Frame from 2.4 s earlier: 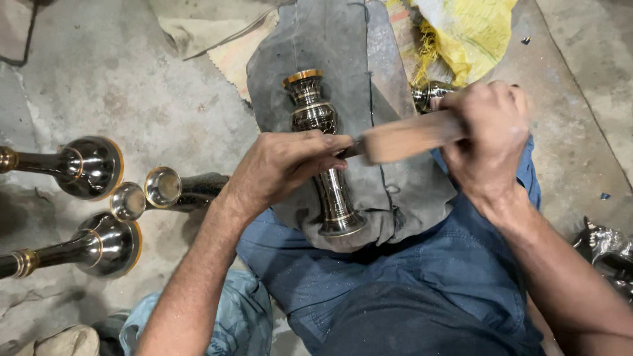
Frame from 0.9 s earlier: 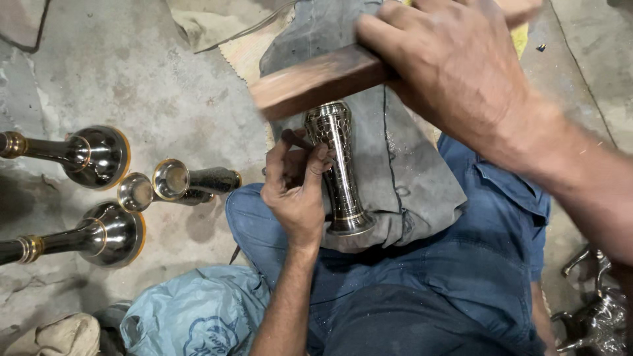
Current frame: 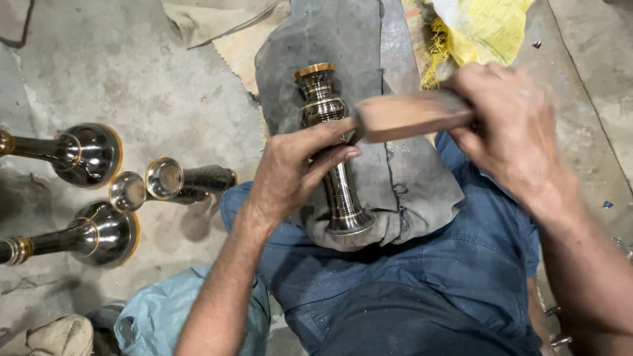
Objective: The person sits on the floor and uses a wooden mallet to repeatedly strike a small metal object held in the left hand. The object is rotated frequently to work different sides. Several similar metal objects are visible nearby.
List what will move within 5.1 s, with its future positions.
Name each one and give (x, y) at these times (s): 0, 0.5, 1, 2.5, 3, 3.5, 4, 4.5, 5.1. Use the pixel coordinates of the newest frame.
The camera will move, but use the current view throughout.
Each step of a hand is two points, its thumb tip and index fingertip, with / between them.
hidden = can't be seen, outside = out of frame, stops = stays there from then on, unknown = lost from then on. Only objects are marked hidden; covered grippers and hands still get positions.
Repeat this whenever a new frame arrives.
wooden mallet stick: (435, 111) (472, 134) (347, 88) (401, 88) (439, 88) (437, 135) (441, 109) (364, 83) (409, 90)
small metal chisel: (346, 140) (375, 156) (279, 145) hidden (357, 130) (376, 145) (325, 145) (306, 154) (326, 150)
left hand: (354, 157)/(353, 123) (359, 170)/(379, 145) (289, 147)/(268, 124) (341, 157)/(321, 145) (363, 151)/(353, 117) (377, 159)/(383, 129) (336, 155)/(317, 128) (325, 162)/(307, 151) (344, 160)/(325, 134)
right hand: (447, 118)/(456, 90) (446, 138)/(457, 127) (336, 135)/(350, 47) (401, 83)/(397, 54) (442, 113)/(449, 85) (441, 145)/(454, 125) (428, 108)/(438, 86) (389, 90)/(376, 56) (427, 106)/(426, 62)

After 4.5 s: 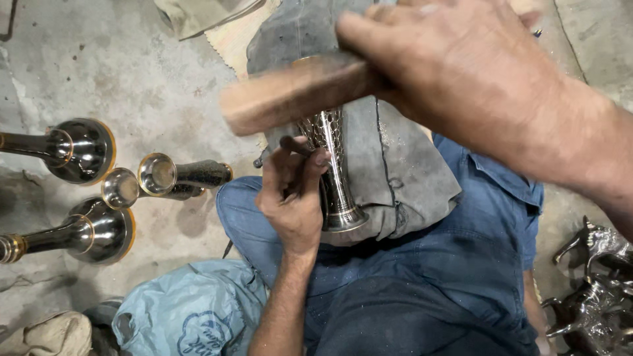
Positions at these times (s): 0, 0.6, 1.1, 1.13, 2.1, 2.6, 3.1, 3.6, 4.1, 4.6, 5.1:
wooden mallet stick: (356, 75) (404, 81) (438, 114) (461, 110) (402, 95) (340, 94) (337, 75) (333, 60) (335, 61) (327, 59) (410, 83)
small metal chisel: (300, 148) (319, 145) (366, 136) (367, 136) (322, 154) (302, 162) (272, 183) (285, 223) (288, 184) (304, 95) (353, 99)
left hand: (319, 157)/(300, 145) (338, 155)/(319, 128) (364, 156)/(364, 124) (364, 157)/(365, 125) (329, 155)/(318, 139) (322, 163)/(300, 158) (294, 175)/(277, 167) (293, 220)/(284, 212) (293, 185)/(285, 176) (315, 120)/(304, 92) (348, 124)/(357, 92)
right hand: (383, 81)/(369, 46) (422, 98)/(421, 52) (438, 133)/(449, 105) (438, 133)/(452, 103) (399, 105)/(408, 75) (356, 88)/(350, 61) (352, 104)/(347, 46) (327, 114)/(335, 54) (332, 115)/(336, 61) (329, 116)/(333, 48) (427, 114)/(433, 65)

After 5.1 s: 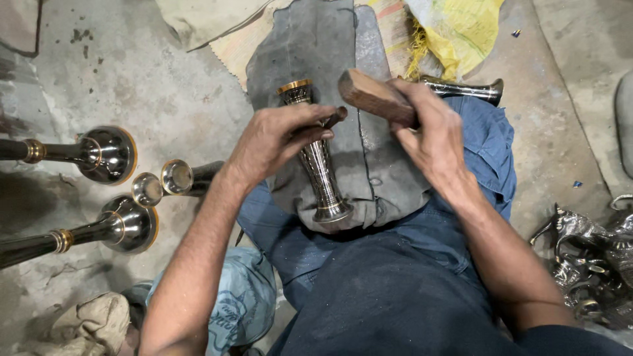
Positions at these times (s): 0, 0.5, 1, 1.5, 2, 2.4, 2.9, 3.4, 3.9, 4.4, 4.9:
wooden mallet stick: (381, 100) (407, 112) (376, 86) (302, 74) (308, 105) (299, 87) (294, 109) (287, 88) (335, 75) (433, 122) (390, 132)
small metal chisel: (331, 119) (340, 127) (297, 127) (285, 131) (270, 154) (259, 171) (281, 188) (267, 172) (305, 145) (343, 157) (325, 154)
left hand: (328, 139)/(334, 113) (331, 142)/(340, 119) (311, 133)/(299, 108) (299, 137)/(284, 131) (301, 157)/(292, 152) (269, 167)/(256, 168) (286, 185)/(276, 179) (277, 172)/(268, 162) (319, 160)/(308, 138) (335, 172)/(346, 151) (328, 167)/(328, 143)
right hand: (397, 125)/(398, 87) (415, 119)/(427, 103) (384, 89)/(387, 66) (327, 60)/(319, 49) (301, 105)/(296, 83) (303, 119)/(292, 62) (282, 122)/(273, 84) (286, 126)/(295, 68) (332, 117)/(337, 67) (406, 133)/(412, 113) (410, 138)/(411, 117)

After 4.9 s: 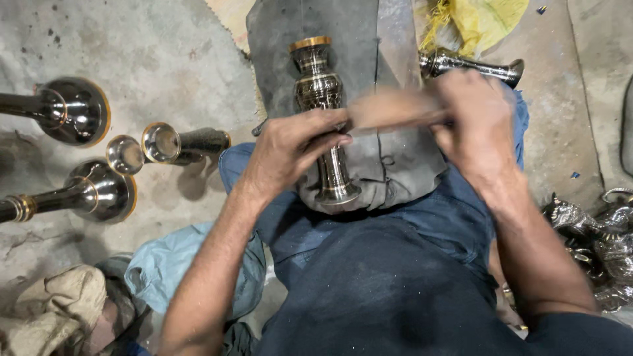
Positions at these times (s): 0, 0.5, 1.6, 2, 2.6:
wooden mallet stick: (415, 108) (379, 69) (330, 83) (325, 91) (353, 89)
small metal chisel: (341, 129) (309, 126) (298, 142) (303, 142) hidden
left hand: (343, 144)/(345, 116) (316, 136)/(309, 115) (315, 142)/(296, 139) (320, 141)/(300, 139) (326, 142)/(304, 139)
right hand: (436, 116)/(443, 92) (382, 71)/(395, 49) (351, 58)/(341, 44) (348, 62)/(335, 43) (384, 75)/(380, 48)

